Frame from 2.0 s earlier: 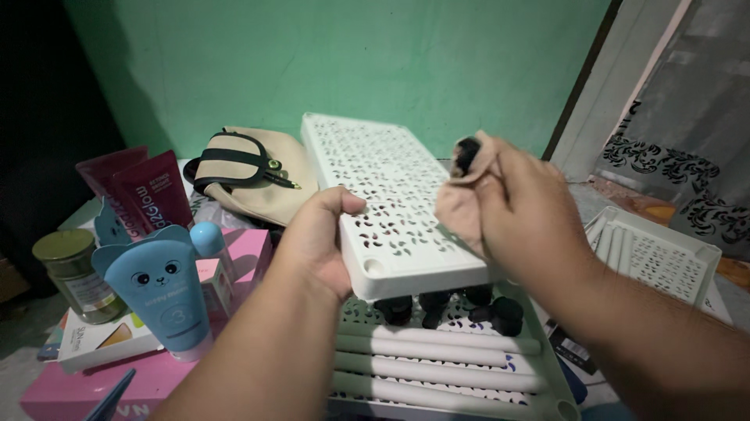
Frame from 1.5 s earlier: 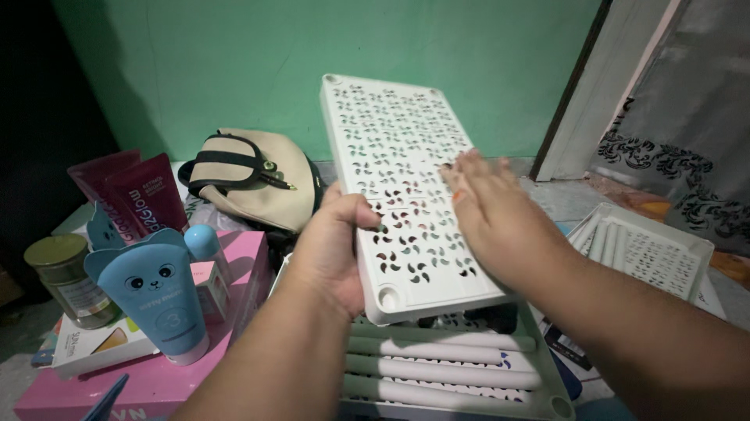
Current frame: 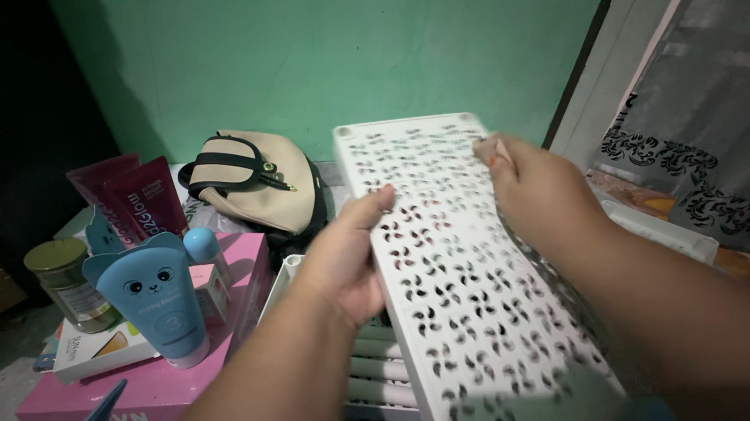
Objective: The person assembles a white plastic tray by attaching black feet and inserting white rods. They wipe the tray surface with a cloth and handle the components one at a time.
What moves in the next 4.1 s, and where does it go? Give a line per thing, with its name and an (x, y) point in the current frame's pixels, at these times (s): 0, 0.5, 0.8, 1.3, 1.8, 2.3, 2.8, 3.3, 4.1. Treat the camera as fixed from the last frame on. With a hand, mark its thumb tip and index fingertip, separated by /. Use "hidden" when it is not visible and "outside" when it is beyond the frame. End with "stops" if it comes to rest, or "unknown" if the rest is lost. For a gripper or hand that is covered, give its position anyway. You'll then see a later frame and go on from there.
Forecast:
white perforated plastic tray: (463, 269) (457, 265) (460, 260) (374, 208) (361, 193) (394, 178) (458, 142) (593, 202) (628, 246)
beige wiping cloth: (490, 150) (470, 151) (400, 167) (410, 200) (505, 173) (546, 191) (611, 148) (641, 228) (643, 297)
left hand: (388, 189)/(419, 189) (370, 170)/(416, 175) (381, 173)/(410, 166) (279, 164)/(296, 156) (262, 169)/(286, 165) (396, 198)/(402, 185) (447, 190)/(408, 181) (614, 184)/(569, 189) (635, 274)/(633, 281)
right hand: (492, 157)/(486, 147) (476, 166)/(470, 155) (405, 193)/(394, 159) (425, 226)/(412, 189) (513, 181)/(513, 177) (537, 180)/(532, 177) (580, 150)/(586, 147) (653, 253)/(661, 233) (631, 321)/(639, 285)

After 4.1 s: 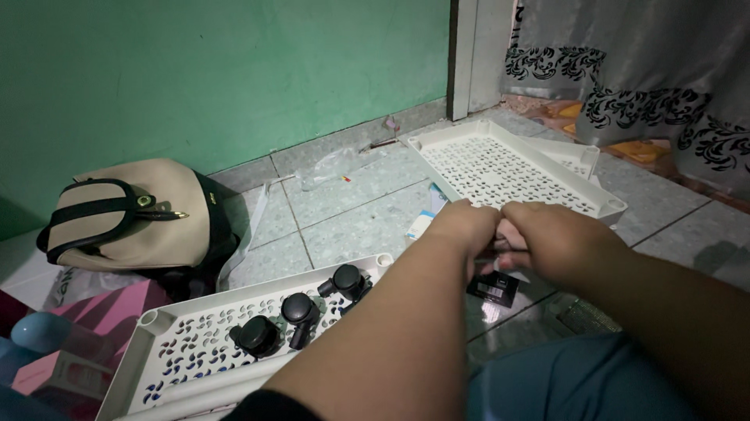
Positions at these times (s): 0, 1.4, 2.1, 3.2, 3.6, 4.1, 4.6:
beige wiping cloth: (506, 237) (348, 190) (254, 213) (246, 236) (279, 230) (297, 251) (272, 275)
black caster wheel: (300, 312) (283, 259) (289, 246) (260, 245) (264, 232) (271, 248) (228, 217)
left hand: (498, 215)/(501, 221) (295, 249)/(295, 246) (274, 222)/(303, 229) (237, 219)/(267, 225) (256, 228)/(258, 220) (269, 242)/(270, 210) (222, 226)/(234, 212)
right hand: (499, 265)/(503, 225) (324, 208)/(346, 168) (250, 194)/(254, 225) (238, 210)/(226, 228) (272, 181)/(254, 198) (269, 195)/(289, 254) (246, 199)/(249, 242)

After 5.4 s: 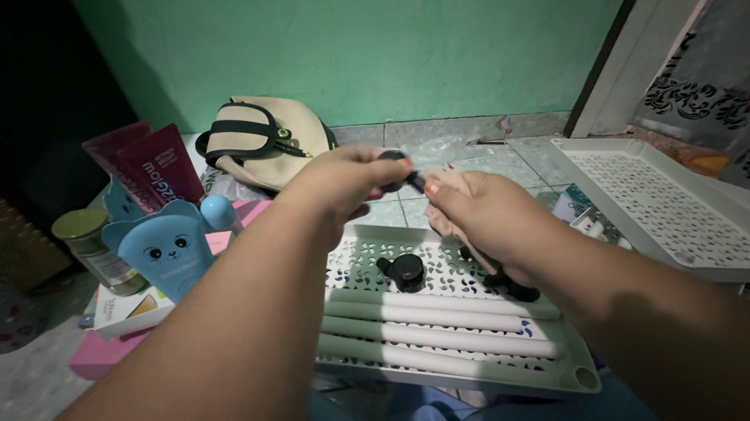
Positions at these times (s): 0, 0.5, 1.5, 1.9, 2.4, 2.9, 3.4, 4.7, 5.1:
beige wiping cloth: (451, 205) (402, 248) (426, 183) (421, 162) (467, 118) (452, 159) (471, 148) (434, 113) (460, 135)
black caster wheel: (405, 271) (386, 268) (392, 197) (408, 202) (423, 183) (442, 158) (439, 140) (420, 132) (423, 155)
black caster wheel: (396, 170) (357, 231) hidden hidden hidden hidden hidden hidden hidden
left hand: (406, 170)/(399, 175) (371, 233)/(339, 227) (388, 175)/(401, 188) (398, 168)/(417, 194) (420, 113)/(459, 160) (408, 85)/(428, 132) (408, 97)/(414, 131) (423, 117)/(431, 136) (397, 141)/(406, 163)
right hand: (432, 185)/(431, 210) (380, 278)/(401, 251) (407, 185)/(412, 176) (417, 172)/(404, 171) (440, 109)/(445, 126) (454, 84)/(424, 118) (473, 77)/(459, 97) (410, 149)/(419, 90) (430, 146)/(455, 143)

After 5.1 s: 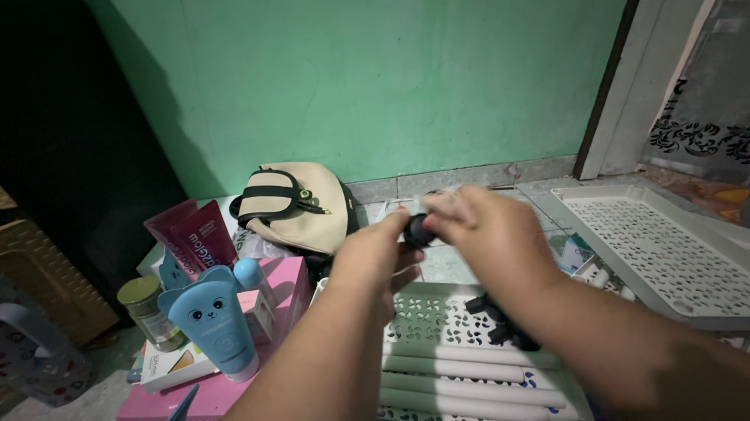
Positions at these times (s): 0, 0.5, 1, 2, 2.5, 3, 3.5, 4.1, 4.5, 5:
beige wiping cloth: (451, 207) (500, 272) (476, 257) (436, 214) (432, 214) (436, 204) (446, 200) (442, 222) (437, 216) (453, 229)
black caster wheel: (418, 230) (393, 311) (377, 309) stops
black caster wheel: (487, 305) (490, 307) (469, 276) (422, 222) (418, 223) (422, 219) (428, 227) (428, 230) (425, 232) (424, 259)
left hand: (400, 211)/(410, 227) (395, 289)/(371, 307) (394, 277)/(370, 269) (408, 200)/(433, 223) (412, 194)/(440, 221) (411, 177)/(431, 192) (411, 199)/(430, 215) (422, 205)/(449, 220) (416, 199)/(436, 212) (415, 217)/(421, 241)
right hand: (426, 218)/(449, 214) (478, 304)/(494, 273) (457, 287)/(480, 261) (420, 243)/(460, 229) (422, 222)/(435, 226) (412, 241)/(429, 207) (439, 212)/(446, 206) (420, 244)/(456, 239) (419, 253)/(427, 201) (459, 246)/(473, 244)

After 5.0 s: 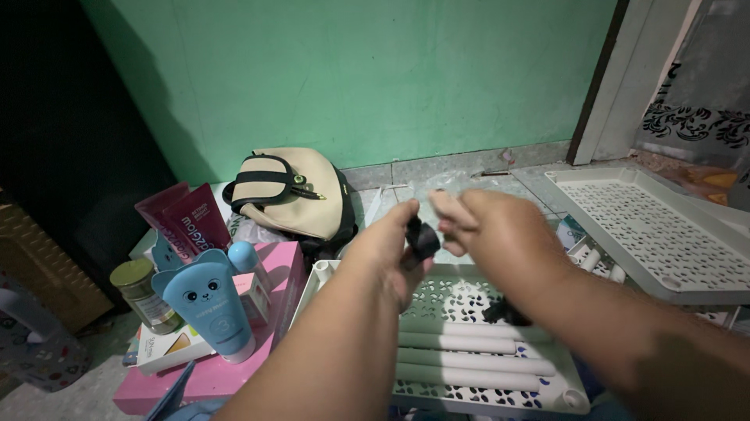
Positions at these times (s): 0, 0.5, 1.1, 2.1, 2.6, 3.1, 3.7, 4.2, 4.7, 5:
beige wiping cloth: (451, 210) (504, 254) (492, 251) (432, 214) (395, 205) (403, 202) (423, 195) (425, 198) (419, 177) (435, 174)
black caster wheel: (422, 241) (444, 283) hidden (425, 295) stops
black caster wheel: (510, 312) (510, 312) (510, 301) (411, 228) (349, 215) (362, 222) (388, 212) (388, 211) (380, 179) (394, 172)
left hand: (412, 200)/(418, 224) (456, 301)/(436, 273) (464, 268)/(443, 254) (402, 197)/(423, 229) (370, 193)/(385, 225) (405, 194)/(416, 211) (410, 188)/(422, 183) (401, 192)/(408, 198) (394, 174)/(404, 184) (401, 178)/(409, 181)
right hand: (457, 228)/(471, 226) (494, 298)/(517, 271) (490, 283)/(506, 257) (404, 232)/(404, 193) (386, 233)/(400, 225) (395, 233)/(396, 197) (420, 221)/(428, 175) (435, 217)/(425, 197) (403, 214)/(419, 187) (417, 206)/(445, 194)

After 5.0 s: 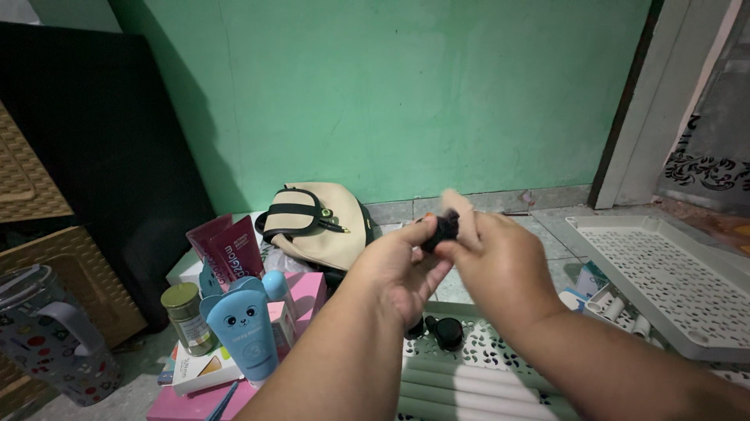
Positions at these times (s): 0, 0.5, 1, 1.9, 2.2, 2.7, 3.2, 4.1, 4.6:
white perforated plastic tray: (668, 281) (668, 281) (668, 281) (699, 277) (694, 280) (663, 218) (473, 165) (436, 190) (429, 186)
beige wiping cloth: (462, 219) (478, 252) (485, 311) (504, 357) stops
black caster wheel: (439, 232) (426, 254) (441, 283) (505, 277) (514, 276) (519, 278) (440, 237) (420, 243) (404, 223)
left hand: (428, 220)/(436, 223) (419, 233)/(425, 248) (437, 261)/(442, 275) (495, 255)/(505, 274) (507, 252)/(519, 269) (511, 248)/(518, 269) (428, 209)/(443, 225) (400, 218)/(424, 226) (376, 210)/(412, 224)
right hand: (444, 247)/(470, 236) (456, 258)/(484, 266) (473, 310)/(496, 306) (640, 323)/(647, 303) (659, 332)/(664, 321) (637, 276)/(645, 264) (556, 199)/(528, 197) (413, 272)/(397, 210) (407, 243)/(399, 194)

